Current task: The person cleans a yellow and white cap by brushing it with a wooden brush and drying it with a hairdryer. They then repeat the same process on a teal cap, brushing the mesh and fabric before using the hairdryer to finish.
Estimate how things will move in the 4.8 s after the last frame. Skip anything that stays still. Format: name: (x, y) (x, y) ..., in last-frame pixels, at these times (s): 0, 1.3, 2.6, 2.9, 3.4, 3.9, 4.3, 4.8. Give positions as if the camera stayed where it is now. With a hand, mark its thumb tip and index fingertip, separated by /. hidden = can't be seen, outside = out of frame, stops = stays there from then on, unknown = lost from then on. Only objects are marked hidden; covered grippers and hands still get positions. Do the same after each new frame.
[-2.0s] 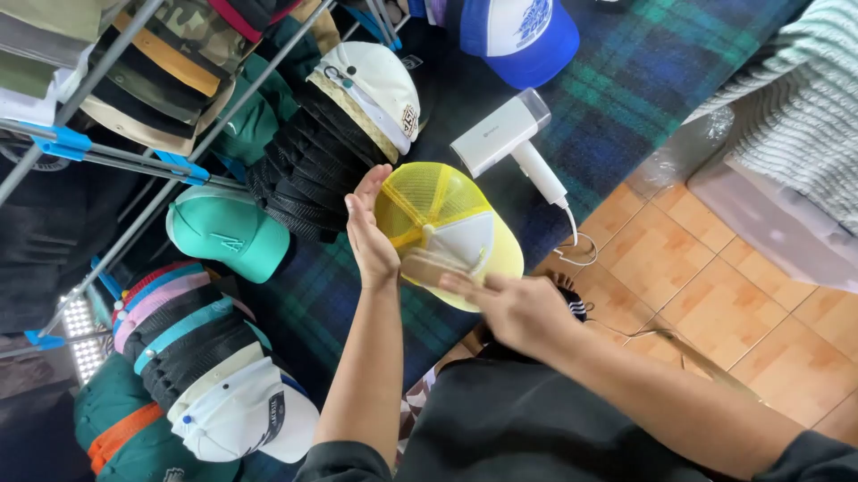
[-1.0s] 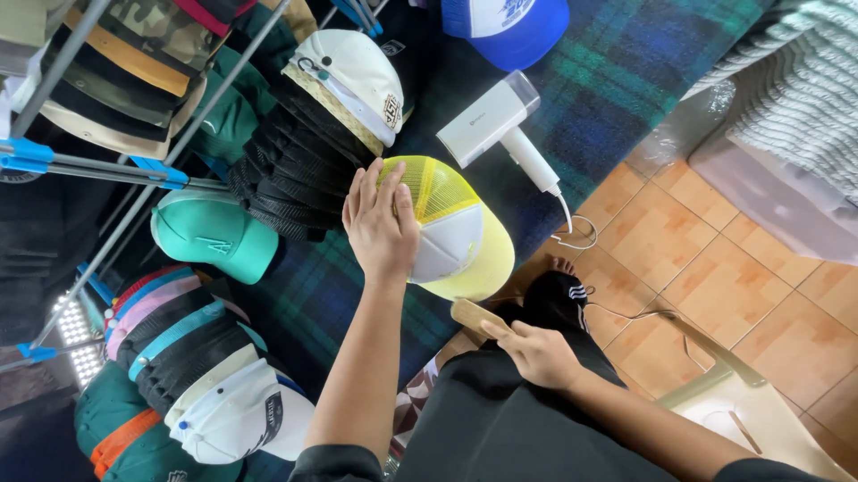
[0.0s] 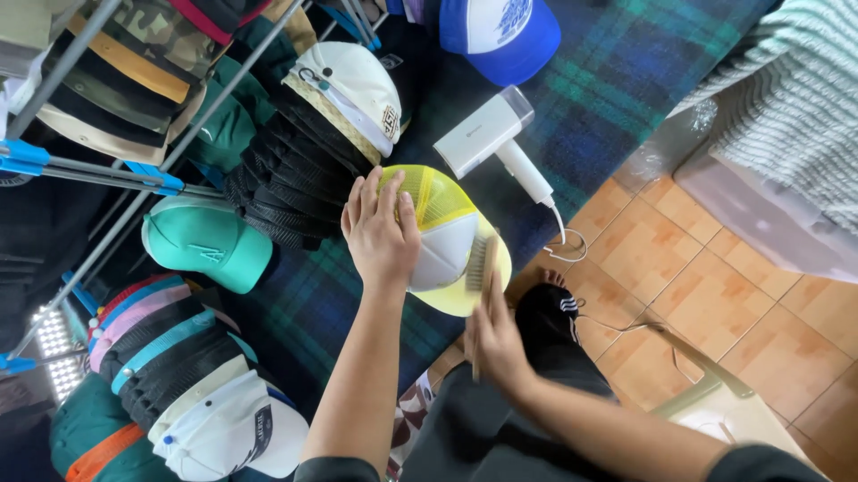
wooden brush: (480, 278) (423, 209) (401, 165) (433, 191) (439, 171) (437, 173) (418, 162) (377, 229)
yellow and white mesh cap: (441, 234) (416, 232) (429, 209) (431, 218) (427, 225) (419, 245) (417, 249) (413, 253)
left hand: (404, 195)/(402, 175) (341, 213)/(329, 177) (400, 205)/(362, 194) (398, 210)/(361, 198) (384, 220)/(361, 205) (368, 284)/(350, 262) (371, 290)/(351, 269) (360, 304)/(347, 276)
right hand: (475, 313)/(495, 271) (478, 217)/(474, 232) (432, 168)/(403, 155) (474, 189)/(439, 178) (479, 179)/(450, 158) (471, 173)/(439, 154) (448, 159)/(412, 139) (403, 213)/(380, 225)

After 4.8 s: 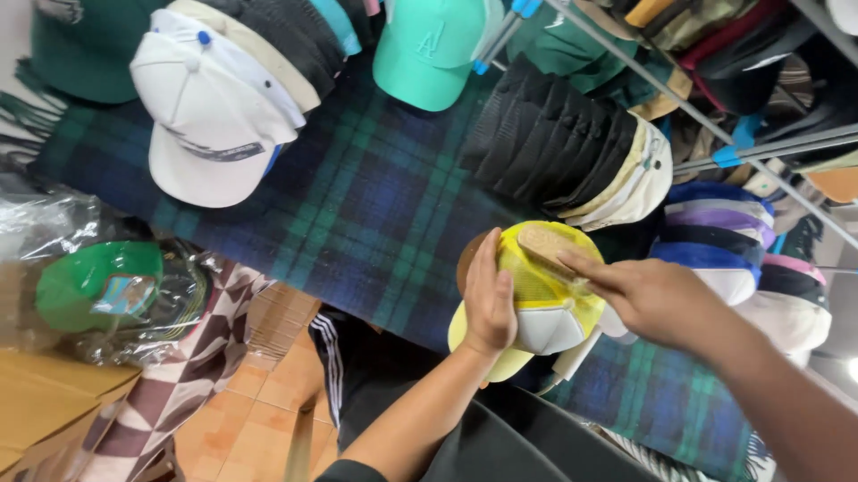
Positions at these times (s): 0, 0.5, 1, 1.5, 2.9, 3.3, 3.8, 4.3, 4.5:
wooden brush: (558, 257) (507, 230) (610, 308) (588, 320) (555, 393) (396, 272) (391, 234) (396, 235) (426, 249)
white hairdryer: (603, 325) (603, 325) (603, 325) (603, 325) (603, 325) (603, 325) (603, 325) (632, 314) (664, 327)
left hand: (501, 271)/(497, 234) (502, 275)/(467, 236) (505, 280)/(495, 244) (505, 310)/(490, 277) (452, 303)/(453, 309) (411, 292)/(400, 282) (387, 257)/(370, 237) (385, 257)/(361, 222) (505, 253)/(500, 221)
right hand: (595, 289)/(559, 257) (528, 249)/(494, 235) (602, 343)/(617, 316) (573, 337)/(593, 319) (535, 427)/(554, 391) (407, 318)/(407, 298) (603, 349)/(611, 343) (602, 350)/(619, 336) (640, 383)/(673, 358)

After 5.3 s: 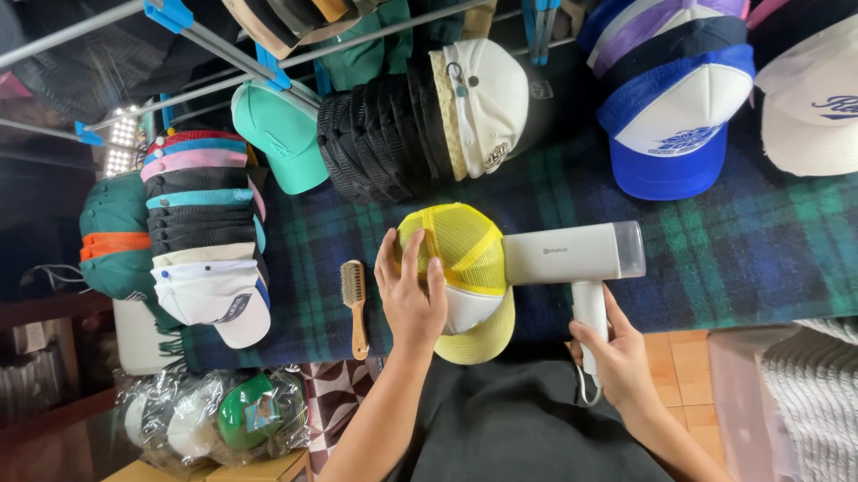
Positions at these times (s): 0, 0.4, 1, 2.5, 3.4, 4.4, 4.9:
white hairdryer: (575, 258) (488, 275) (566, 227) (430, 207) (302, 244) (338, 218) (523, 179)
yellow and white mesh cap: (463, 278) (451, 280) (458, 278) (454, 280) (451, 280) (443, 290) (451, 284)
left hand: (432, 260)/(421, 233) (415, 264)/(418, 235) (421, 264)/(415, 235) (365, 289)/(374, 249) (342, 307)/(364, 269) (329, 300)/(372, 257) (352, 293)/(395, 253)
right hand: (574, 324)/(594, 279) (546, 329)/(525, 288) (584, 289)/(601, 248) (513, 236)/(485, 179) (336, 235)/(334, 220) (422, 240)/(376, 189) (575, 250)/(590, 176)

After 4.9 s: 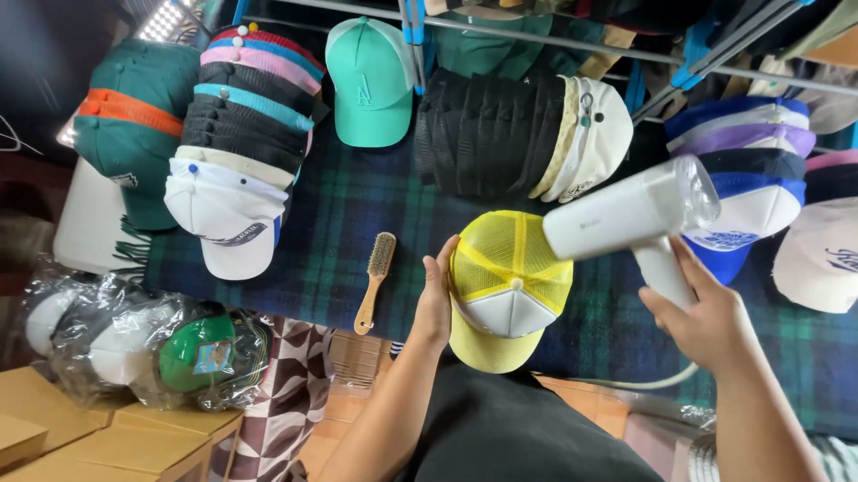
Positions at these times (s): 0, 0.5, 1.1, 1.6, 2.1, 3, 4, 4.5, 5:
white hairdryer: (633, 216) (632, 271) (538, 363) (404, 325) (455, 387) (621, 310) (580, 376) (560, 391) (523, 356)
left hand: (426, 260)/(460, 239) (442, 252)/(455, 233) (419, 250)/(452, 238) (405, 270)/(452, 288) (428, 283)/(465, 308) (447, 313)/(455, 313) (457, 320)/(457, 321) (462, 320)/(456, 314) (464, 322)/(458, 321)
right hand: (648, 294)/(677, 235) (658, 344)/(664, 296) (540, 438)/(544, 427) (416, 384)/(430, 342) (459, 442)/(474, 404) (593, 350)/(598, 344) (531, 401)/(537, 386) (497, 400)/(509, 390) (495, 404)/(515, 408)

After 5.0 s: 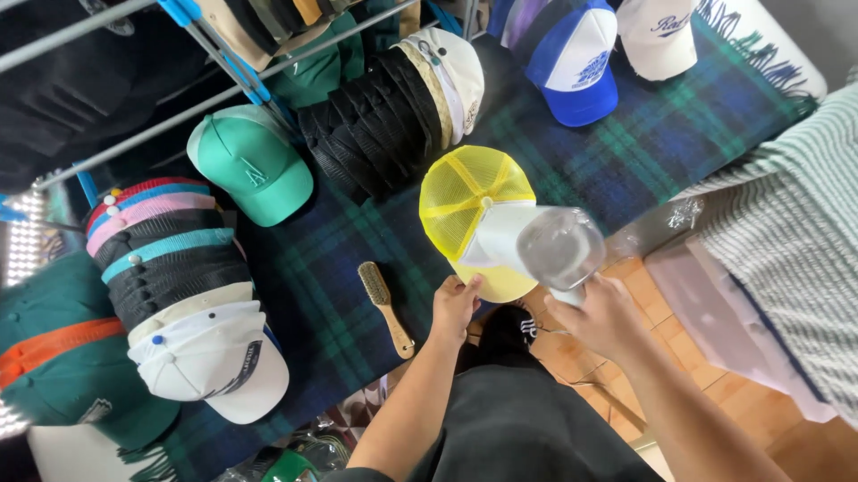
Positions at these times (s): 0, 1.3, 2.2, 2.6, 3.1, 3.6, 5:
wooden brush: (383, 305) (383, 305) (383, 305) (383, 305) (383, 305) (388, 278) (418, 160)
white hairdryer: (539, 246) (586, 227) (567, 154) stops
yellow and white mesh cap: (477, 218) (480, 223) (498, 208) (490, 212) (483, 215) (471, 221) (482, 218)
left hand: (478, 273)/(473, 279) (433, 273)/(465, 279) (529, 244)/(437, 246) (517, 257)/(428, 242) (433, 279)/(392, 271) (403, 298)/(385, 288) (417, 204)/(421, 209)
right hand: (551, 296)/(567, 288) (597, 263)/(599, 255) (581, 207)/(581, 208) (528, 240)/(519, 164) (538, 203)/(528, 150) (454, 197)/(442, 164) (515, 253)/(515, 214)

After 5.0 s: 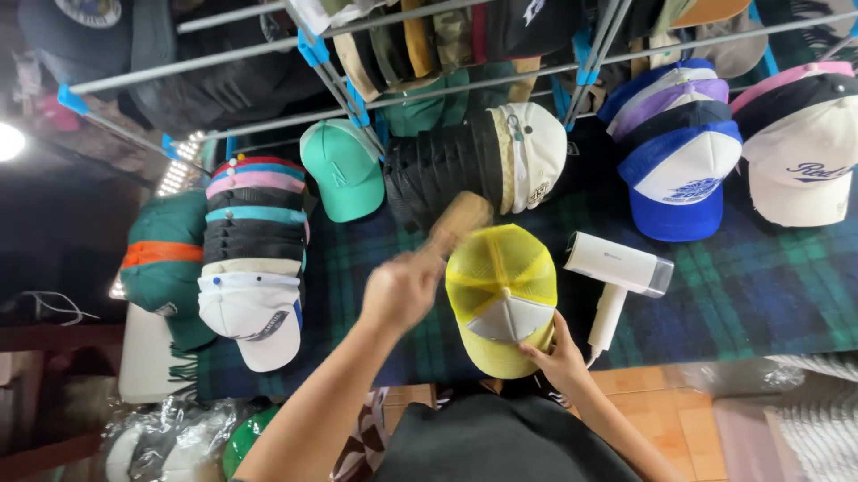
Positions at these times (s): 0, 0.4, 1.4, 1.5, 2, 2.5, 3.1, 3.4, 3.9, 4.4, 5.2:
wooden brush: (452, 230) (552, 279) (610, 315) (606, 315) (586, 313) (566, 354) (411, 354) (480, 372) (437, 321) (474, 363) (567, 317)
yellow and white mesh cap: (503, 299) (504, 298) (499, 280) (504, 296) (513, 280) (503, 300) stops
left hand: (434, 268)/(438, 273) (503, 281)/(524, 284) (593, 316)/(582, 306) (581, 266)/(572, 264) (566, 324)/(563, 336) (571, 396)/(562, 385) (406, 384)/(409, 364) (473, 399)/(468, 377) (452, 350)/(433, 326) (493, 391)/(471, 372) (562, 342)/(564, 318)
right hand: (521, 344)/(543, 306) (516, 348)/(542, 305) (522, 348)/(531, 330) (523, 349)/(531, 332) (563, 343)/(565, 322) (504, 264)/(496, 231) (481, 263)/(476, 231) (483, 262)/(478, 231) (483, 255)/(476, 228) (481, 258)/(477, 230) (482, 254)/(472, 237)

